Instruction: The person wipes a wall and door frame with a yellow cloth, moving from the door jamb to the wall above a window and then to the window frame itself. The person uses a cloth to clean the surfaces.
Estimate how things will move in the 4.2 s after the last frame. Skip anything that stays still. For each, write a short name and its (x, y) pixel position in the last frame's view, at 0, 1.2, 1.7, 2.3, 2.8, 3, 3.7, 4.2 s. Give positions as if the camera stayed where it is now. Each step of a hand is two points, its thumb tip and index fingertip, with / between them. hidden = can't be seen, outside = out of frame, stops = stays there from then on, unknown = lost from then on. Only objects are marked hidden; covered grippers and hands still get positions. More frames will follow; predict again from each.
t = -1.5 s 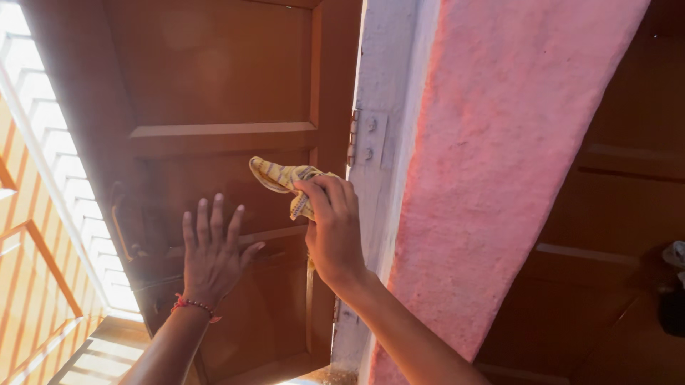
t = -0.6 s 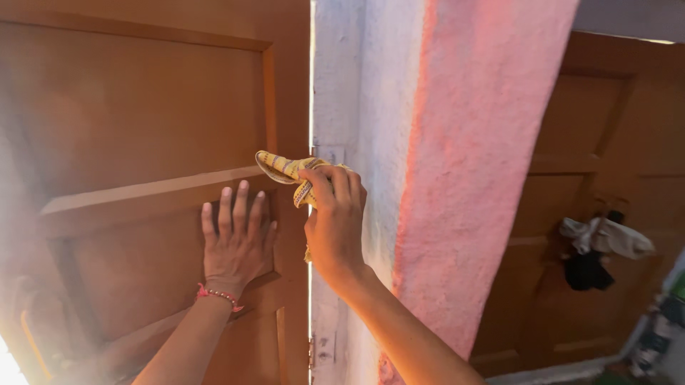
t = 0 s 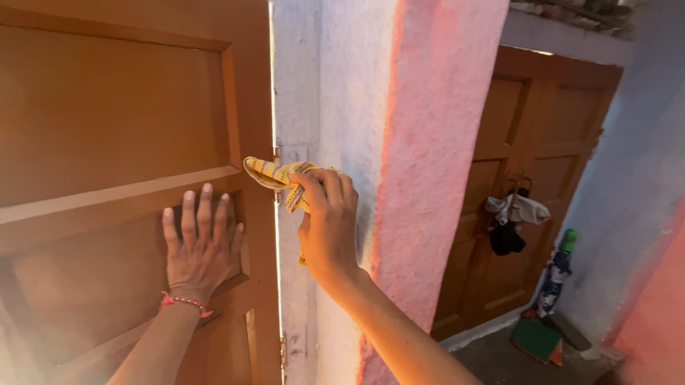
yellow striped cloth: (291, 182) (332, 153) (341, 140) (370, 92) outside outside outside outside
brown panelled wooden door: (139, 192) outside stops
left hand: (238, 224)/(221, 194) (338, 193)/(309, 145) (351, 147)/(336, 106) (363, 75)/(369, 56) (423, 26)/outside outside outside outside
right hand: (313, 210)/(295, 177) (354, 160)/(333, 126) (348, 125)/(348, 99) (384, 85)/(367, 40) outside outside outside outside

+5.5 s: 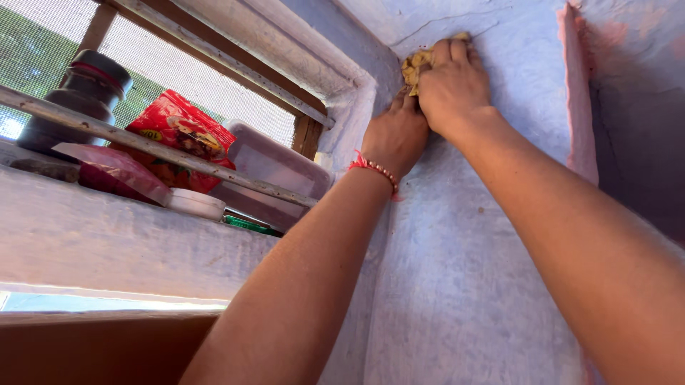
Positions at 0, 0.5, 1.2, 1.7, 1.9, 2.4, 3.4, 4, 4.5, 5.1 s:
yellow striped cloth: (422, 64) (414, 64) (409, 73) (403, 89) (403, 100) (399, 151) (414, 181) (405, 251) (394, 378) (407, 303)
left hand: (418, 124)/(418, 107) (411, 121)/(405, 94) (412, 127)/(407, 102) (411, 140)/(411, 103) (408, 153)/(410, 122) (395, 205)/(388, 201) (394, 236)/(385, 238) (372, 307)/(377, 309) (377, 342)/(375, 332) (387, 311)/(383, 313)
right hand: (428, 89)/(429, 74) (416, 93)/(416, 83) (416, 91)/(412, 75) (414, 110)/(415, 111) (407, 129)/(409, 131) (410, 180)/(412, 178) (416, 227)/(411, 218) (429, 291)/(423, 302) (422, 384)/(427, 366) (420, 330)/(422, 320)

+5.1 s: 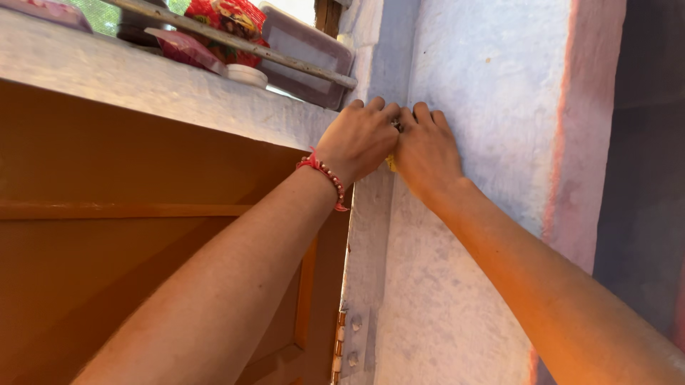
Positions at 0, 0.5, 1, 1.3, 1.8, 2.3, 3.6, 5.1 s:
yellow striped cloth: (395, 134) (386, 192) (384, 237) (379, 269) (396, 226) (402, 207) (404, 269) (388, 193)
left hand: (381, 137)/(378, 139) (368, 180)/(371, 172) (374, 218)/(376, 212) (373, 259)/(370, 246) (378, 193)/(377, 195) (387, 230)/(380, 225) (406, 220)/(411, 202) (398, 134)/(398, 121)
right hand: (404, 152)/(406, 147) (399, 181)/(395, 173) (401, 232)/(395, 225) (386, 271)/(388, 266) (416, 211)/(412, 200) (404, 260)/(402, 241) (416, 252)/(418, 212) (400, 237)/(400, 221)

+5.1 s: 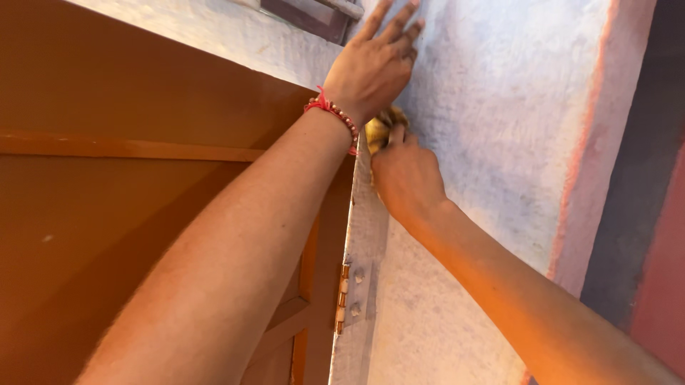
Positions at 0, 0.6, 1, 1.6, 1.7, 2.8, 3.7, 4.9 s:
yellow striped cloth: (383, 130) (413, 62) (410, 69) (394, 95) (414, 58) (372, 189) (395, 177) (392, 284)
left hand: (399, 61)/(399, 47) (393, 35)/(391, 41) (385, 41)/(391, 37) (423, 31)/(390, 40) (424, 28)/(395, 39) (394, 51)/(389, 51) (390, 82)/(392, 49) (388, 263)/(377, 255)
right hand: (393, 177)/(394, 161) (429, 56)/(437, 29) (399, 134)/(400, 100) (407, 104)/(408, 83) (393, 116)/(387, 79) (399, 191)/(395, 179) (392, 224)/(390, 186) (376, 329)/(379, 295)

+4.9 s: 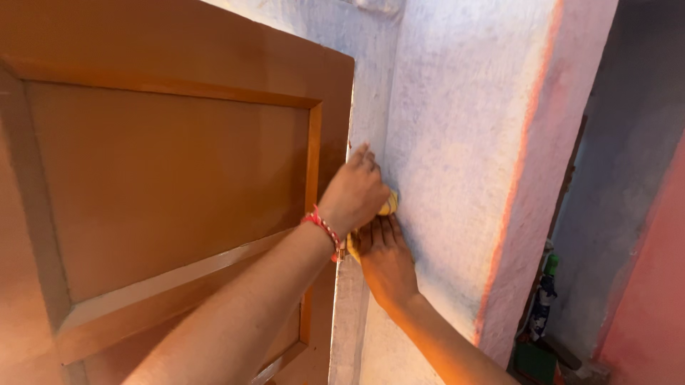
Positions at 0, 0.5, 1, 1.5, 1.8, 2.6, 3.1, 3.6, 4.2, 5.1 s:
yellow striped cloth: (380, 212) (361, 290) (381, 218) (380, 275) (369, 312) (371, 196) (364, 255) (374, 210) (361, 284) (361, 317)
left hand: (374, 192)/(366, 188) (369, 216)/(364, 218) (372, 231)/(369, 233) (372, 282)/(372, 283) (384, 285)/(377, 269) (375, 227)/(374, 194) (356, 300)/(355, 278) (374, 246)/(374, 216) (360, 311)/(363, 284) (362, 365)/(360, 336)
right hand: (367, 247)/(369, 220) (375, 302)/(369, 283) (365, 261)/(364, 249) (372, 316)/(368, 300) (383, 285)/(383, 262) (433, 223)/(423, 208) (408, 257)/(406, 244) (417, 255)/(413, 225) (417, 271)/(416, 242) (423, 282)/(418, 249)

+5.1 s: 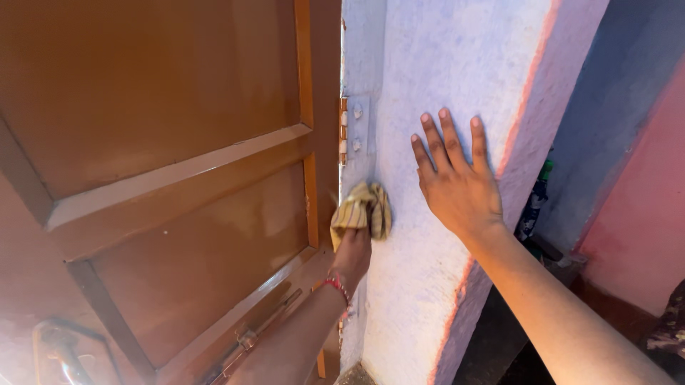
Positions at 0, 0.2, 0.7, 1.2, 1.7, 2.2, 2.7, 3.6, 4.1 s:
yellow striped cloth: (362, 212) (351, 244) (364, 172) (361, 216) (337, 275) (357, 224) (352, 268) (353, 209) (349, 219)
left hand: (364, 253)/(361, 228) (358, 279)/(355, 269) (380, 210)/(373, 173) (372, 265)/(373, 210) (354, 294)/(364, 277) (359, 259)/(369, 230) (355, 294)/(362, 280) (349, 243)/(356, 222) (354, 243)/(358, 226)
right hand: (422, 170)/(418, 135) (424, 166)/(419, 135) (418, 208)/(413, 177) (417, 223)/(412, 189) (414, 223)/(411, 189) (417, 222)/(414, 190) (422, 221)/(414, 193) (353, 249)/(363, 207) (353, 252)/(362, 224)

